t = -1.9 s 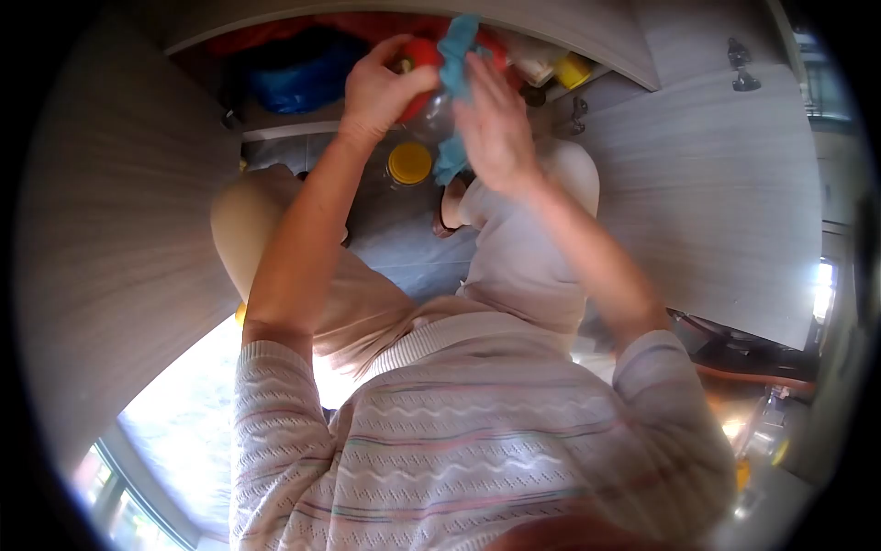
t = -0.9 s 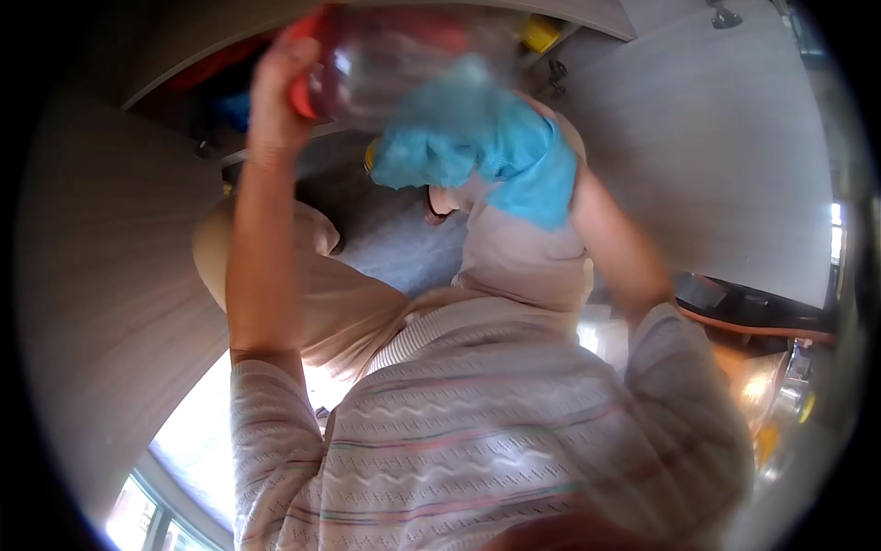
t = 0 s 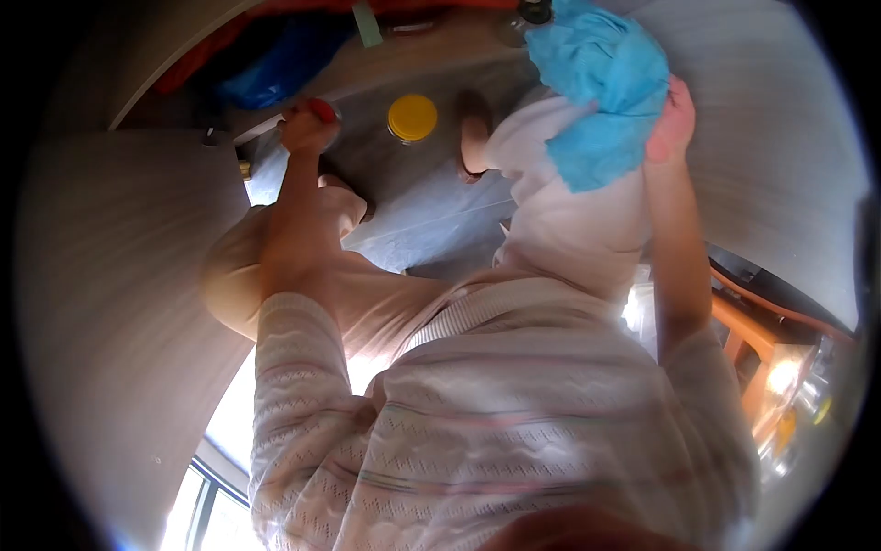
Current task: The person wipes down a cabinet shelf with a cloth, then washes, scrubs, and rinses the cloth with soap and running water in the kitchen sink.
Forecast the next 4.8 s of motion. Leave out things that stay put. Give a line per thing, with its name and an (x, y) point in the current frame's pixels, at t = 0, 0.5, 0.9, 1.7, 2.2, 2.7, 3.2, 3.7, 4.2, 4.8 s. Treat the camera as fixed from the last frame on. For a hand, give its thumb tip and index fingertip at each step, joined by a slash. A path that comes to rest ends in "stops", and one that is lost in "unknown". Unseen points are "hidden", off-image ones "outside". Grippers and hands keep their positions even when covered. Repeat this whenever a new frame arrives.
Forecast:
blue cleaning cloth: (600, 85) (639, 139) (638, 167) (540, 151) (550, 126) (547, 136) (589, 212) (549, 260) (613, 270) (841, 288)
left hand: (337, 125)/(305, 96) (344, 129)/(298, 104) (466, 73)/(456, 57) (524, 121)/(530, 96) (519, 95)/(520, 80) (516, 102)/(519, 95) (565, 179)/(567, 177) (555, 218)/(550, 226) (622, 275)/(606, 258) (854, 277)/(848, 276)
right hand: (668, 79)/(647, 67) (676, 127)/(654, 109) (675, 134)/(662, 114) (663, 183)/(643, 172) (561, 273)/(550, 281) (552, 267)/(541, 263) (508, 360)/(510, 337) (600, 412)/(591, 404) (633, 489)/(621, 477) (703, 464)/(690, 455)

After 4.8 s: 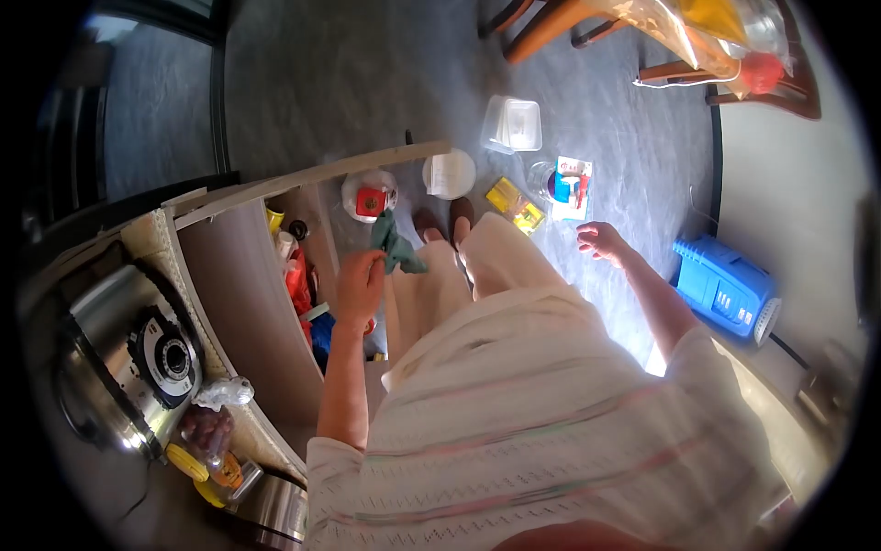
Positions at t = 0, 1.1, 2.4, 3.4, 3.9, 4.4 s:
blue cleaning cloth: (394, 245) (391, 232) (294, 19) (132, 30) hidden hidden
left hand: (379, 263)/(382, 256) (375, 250)/(375, 246) (266, 32)/(279, 33) (137, 56)/(140, 58) unknown
right hand: (579, 238)/(577, 233) (612, 156)/(606, 157) outside (121, 17)/(118, 23) unknown

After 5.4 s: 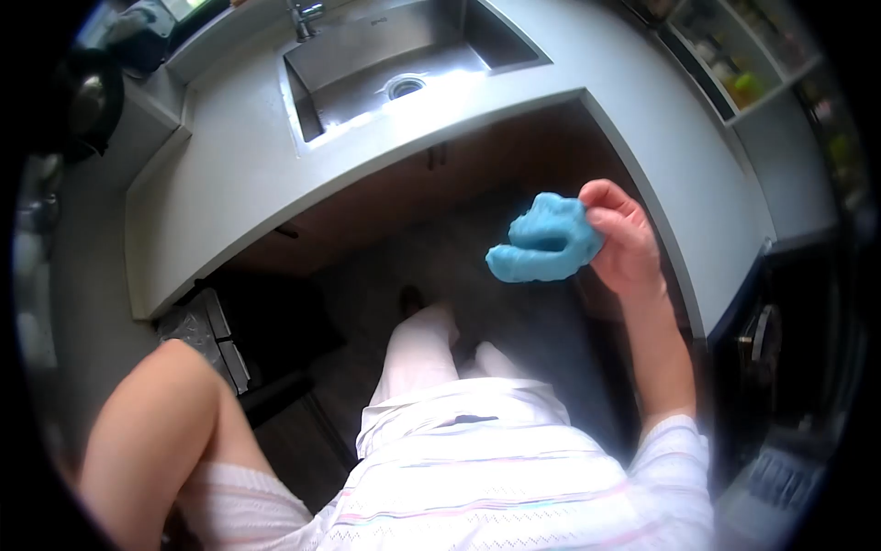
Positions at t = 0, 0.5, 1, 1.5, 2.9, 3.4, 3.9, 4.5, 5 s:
blue cleaning cloth: (548, 238) outside outside outside outside (373, 33) (354, 51) (339, 72) (363, 76)
right hand: (595, 211)/(585, 195) outside outside outside outside (375, 5)/(375, 14) outside outside/(334, 0) (323, 1)/(323, 0)

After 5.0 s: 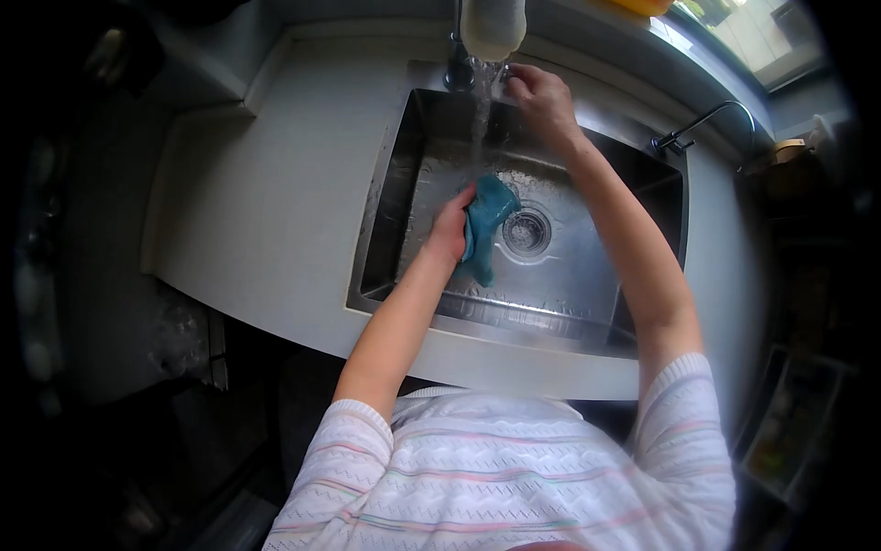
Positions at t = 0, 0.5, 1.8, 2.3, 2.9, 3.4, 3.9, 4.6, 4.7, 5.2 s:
blue cleaning cloth: (487, 223) (507, 237) (495, 263) (482, 244) (485, 257) (463, 232) (467, 232) (503, 250) (480, 255) (470, 225)
left hand: (468, 185)/(486, 184) (489, 198)/(503, 207) (472, 204)/(492, 209) (463, 193)/(479, 207) (469, 199)/(486, 208) (468, 211)/(469, 217) (445, 185)/(462, 192) (464, 206)/(479, 209) (471, 200)/(483, 207) (458, 213)/(459, 207)
right hand: (511, 80)/(514, 69) (532, 200)/(528, 207) (480, 188)/(484, 201) (489, 204)/(492, 219) (473, 189)/(474, 198) (496, 238)/(499, 223) (460, 204)/(466, 198) (460, 202)/(466, 212) (474, 190)/(482, 200) (506, 225)/(510, 222)

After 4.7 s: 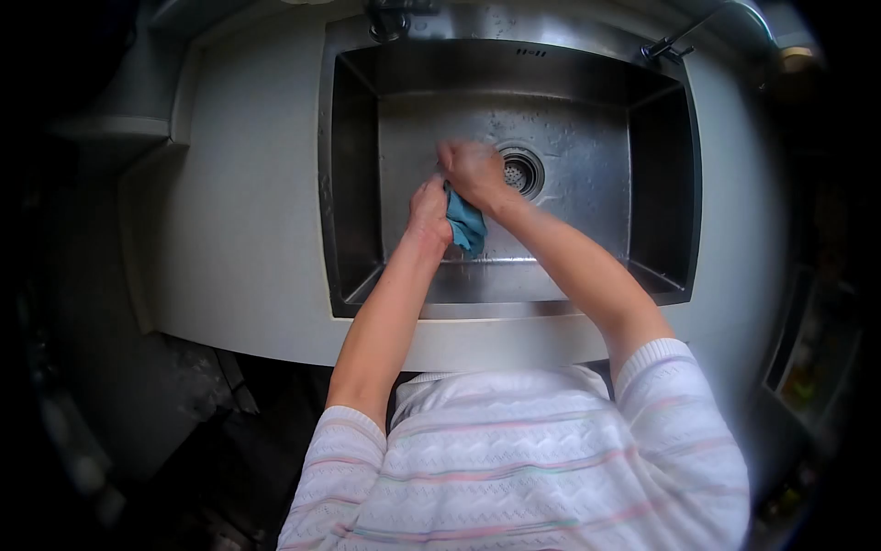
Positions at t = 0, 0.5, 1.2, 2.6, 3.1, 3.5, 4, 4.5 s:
blue cleaning cloth: (465, 223) (443, 195) (467, 217) (466, 181) (474, 193) (481, 202) (465, 201) (425, 176)
left hand: (439, 162)/(456, 165) (425, 185)/(426, 177) (433, 163)/(450, 161) (436, 168)/(437, 162) (426, 166)/(441, 164) (423, 168)/(443, 164) (440, 154)/(450, 162) (422, 159)/(435, 161)
right hand: (440, 150)/(453, 158) (485, 187)/(490, 179) (433, 161)/(438, 164) (487, 163)/(478, 151) (423, 161)/(430, 169) (424, 175)/(429, 180) (456, 156)/(465, 167) (444, 145)/(450, 149)

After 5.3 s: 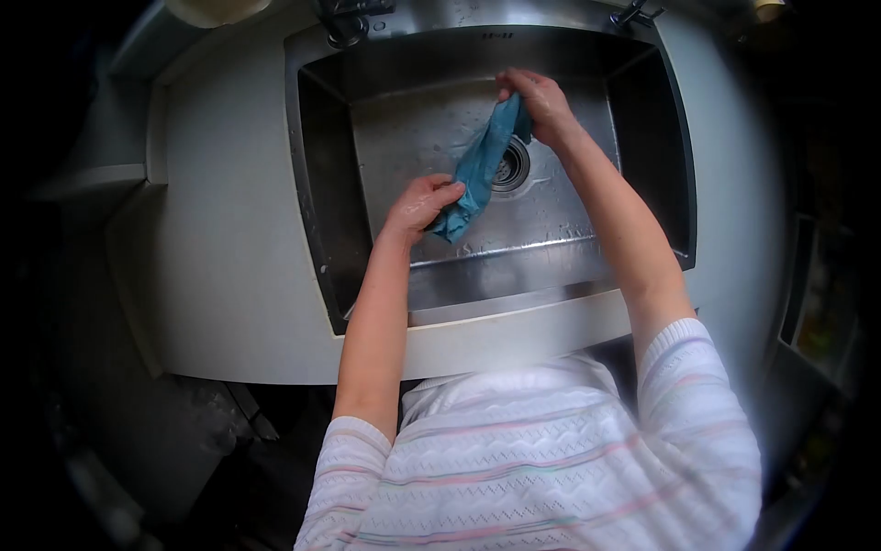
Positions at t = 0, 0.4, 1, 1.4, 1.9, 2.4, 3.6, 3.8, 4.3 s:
blue cleaning cloth: (482, 165) (491, 150) (479, 146) (459, 177) (437, 201) (442, 167) (451, 145) (462, 140) (442, 147)
chrome faucet spout with white filter sleeve: (218, 11) (218, 11) (218, 11) (218, 11) (218, 11) (218, 11) outside outside outside
left hand: (459, 188)/(459, 192) (434, 147)/(459, 146) (425, 138)/(437, 133) (399, 140)/(410, 152) (407, 158)/(426, 154) (426, 174)/(434, 173) (442, 134)/(444, 129) (452, 125)/(458, 120) (423, 132)/(433, 132)
right hand: (508, 71)/(496, 80) (543, 66)/(523, 83) (521, 88)/(511, 101) (485, 179)/(478, 171) (418, 147)/(426, 155) (403, 57)/(417, 42) unknown

